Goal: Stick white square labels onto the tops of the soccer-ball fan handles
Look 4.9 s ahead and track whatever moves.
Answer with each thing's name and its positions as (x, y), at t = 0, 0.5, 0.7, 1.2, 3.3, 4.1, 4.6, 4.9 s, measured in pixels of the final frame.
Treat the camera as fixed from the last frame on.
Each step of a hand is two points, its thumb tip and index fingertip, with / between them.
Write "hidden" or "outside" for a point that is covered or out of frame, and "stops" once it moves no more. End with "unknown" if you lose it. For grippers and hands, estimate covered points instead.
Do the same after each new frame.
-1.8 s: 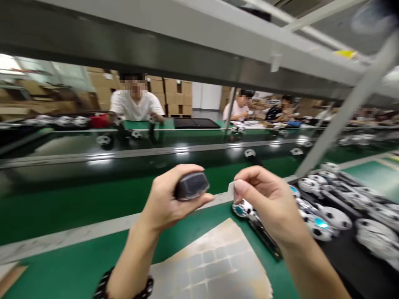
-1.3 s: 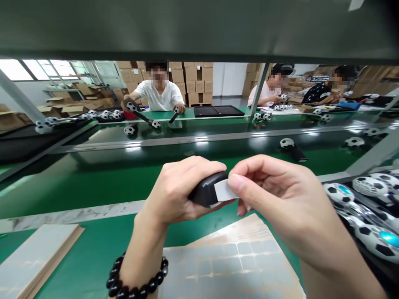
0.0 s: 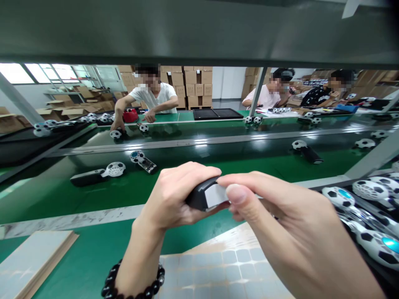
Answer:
soccer-ball handheld fan: (203, 195) (202, 194) (208, 194) (215, 197) (270, 164) stops
soccer-ball handheld fan: (143, 161) (143, 161) (143, 161) (143, 161) hidden (237, 224) (205, 212) (205, 212)
white square label: (216, 195) (208, 192) (212, 194) (229, 197) hidden hidden hidden hidden
white square label: hidden hidden hidden hidden hidden (285, 215) (214, 211) (213, 211)
left hand: (232, 202)/(224, 180) (229, 225)/(186, 144) (226, 217)/(200, 152) (239, 231)/(228, 168) unknown
right hand: (225, 186)/(213, 201) (207, 175)/(192, 186) (188, 202)/(191, 193) (213, 194)/(209, 191) (291, 276)/(289, 271) (285, 215)/(286, 205) (216, 200)/(220, 213) (214, 201)/(218, 212)

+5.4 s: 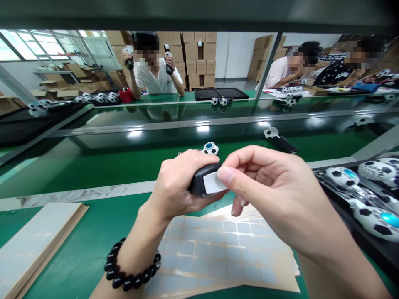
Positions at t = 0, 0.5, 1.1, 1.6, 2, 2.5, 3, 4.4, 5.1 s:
soccer-ball handheld fan: (203, 180) (203, 181) (200, 181) (191, 155) (189, 141) (285, 140) stops
soccer-ball handheld fan: (204, 149) (204, 149) (204, 149) (227, 148) (219, 139) (249, 198) (257, 209) (209, 190) (208, 191)
white square label: (213, 182) (213, 181) (206, 181) (194, 155) hidden hidden hidden hidden hidden
left hand: (232, 184)/(221, 169) (230, 184)/(220, 169) (229, 187)/(219, 168) (204, 163)/(198, 150) (203, 169)/(197, 147) (267, 203)/(249, 191) (275, 220)/(255, 209) (220, 187)/(220, 177) (218, 187)/(220, 178)
right hand: (215, 171)/(220, 182) (213, 172)/(217, 181) (219, 162)/(223, 159) (215, 157)/(215, 150) (212, 148)/(214, 140) (275, 256)/(273, 254) (274, 256)/(271, 259) (224, 186)/(244, 193) (226, 180)/(242, 195)

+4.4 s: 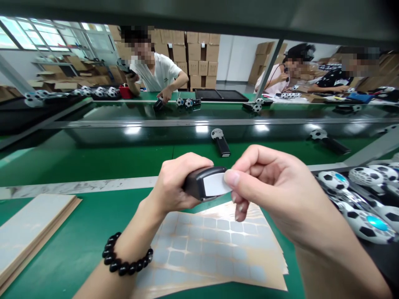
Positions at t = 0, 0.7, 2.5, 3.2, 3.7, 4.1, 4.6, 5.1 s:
soccer-ball handheld fan: (203, 184) (201, 184) (240, 144) stops
soccer-ball handheld fan: hidden (133, 124) hidden (242, 208) (243, 215) (192, 190) (195, 192) (196, 192)
white square label: hidden hidden hidden (291, 262) (312, 228) (209, 190) (213, 194) (210, 195)
right hand: (217, 179)/(235, 186) (220, 174)/(234, 188) (275, 242)/(272, 245) (300, 259)/(301, 267) (314, 221)/(315, 232) (208, 186)/(222, 191) (209, 197)/(227, 193) (208, 199)/(224, 193)

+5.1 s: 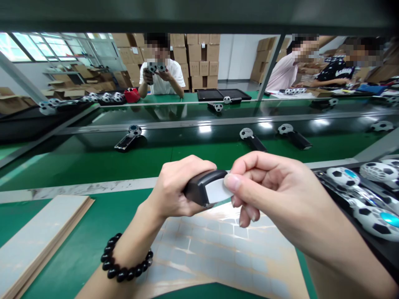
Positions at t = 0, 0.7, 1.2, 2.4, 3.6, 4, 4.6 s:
soccer-ball handheld fan: (203, 188) (203, 188) (203, 189) (217, 196) (253, 142) stops
soccer-ball handheld fan: (128, 138) (128, 138) (128, 138) (128, 138) hidden (170, 222) (170, 222)
white square label: (217, 191) (216, 191) (216, 192) (223, 198) hidden hidden hidden
left hand: (222, 194)/(219, 176) (221, 194)/(218, 176) (220, 195)/(221, 178) (229, 214)/(225, 181) unknown
right hand: (215, 194)/(230, 188) (214, 194)/(230, 189) (214, 189)/(229, 189) (237, 177)/(235, 183) (285, 246)/(282, 235) (281, 251)/(276, 249) (306, 243)/(311, 256)

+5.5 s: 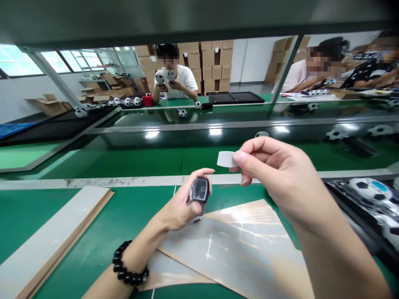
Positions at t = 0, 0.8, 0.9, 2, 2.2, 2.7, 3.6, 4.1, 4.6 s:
soccer-ball handheld fan: (198, 195) (195, 178) (196, 177) (195, 181) (195, 181) (194, 181) (195, 181) (195, 180) (189, 180)
white square label: (226, 159) (209, 183) (209, 186) (199, 181) (198, 182) (197, 182) (197, 182) (195, 180) (192, 182)
left hand: (206, 210)/(212, 177) (217, 170)/(193, 161) (215, 170)/(195, 163) (208, 171)/(196, 165) (206, 171)/(197, 164) (203, 171)/(194, 164) (201, 169)/(196, 164) (219, 170)/(195, 164) (212, 169)/(196, 167)
right hand: (231, 156)/(238, 164) (214, 168)/(222, 193) (209, 169)/(221, 193) (196, 177)/(213, 188) (199, 170)/(214, 187) (197, 171)/(212, 185) (202, 166)/(212, 186) (217, 155)/(220, 174) (199, 163)/(203, 177)

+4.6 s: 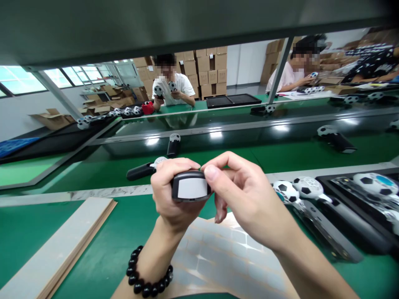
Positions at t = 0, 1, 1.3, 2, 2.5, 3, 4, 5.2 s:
soccer-ball handheld fan: (190, 186) (308, 155) stops
soccer-ball handheld fan: (173, 145) (190, 144) (197, 152) (246, 200) (227, 207) (193, 205) (193, 207) (199, 156)
soccer-ball handheld fan: (145, 169) (145, 169) (145, 169) (145, 169) (145, 169) (145, 169) (145, 169) (236, 157)
white square label: hidden hidden hidden hidden (286, 229) (205, 207) (205, 207) (201, 156)
left hand: (211, 175)/(196, 174) (199, 150)/(195, 146) unknown
right hand: (198, 170)/(203, 183) (250, 174)/(247, 171) (313, 255)/(306, 260) (283, 261)/(279, 261) (282, 229)/(295, 241) (200, 210)/(217, 208) (205, 202)/(217, 206) (224, 169)/(221, 162)

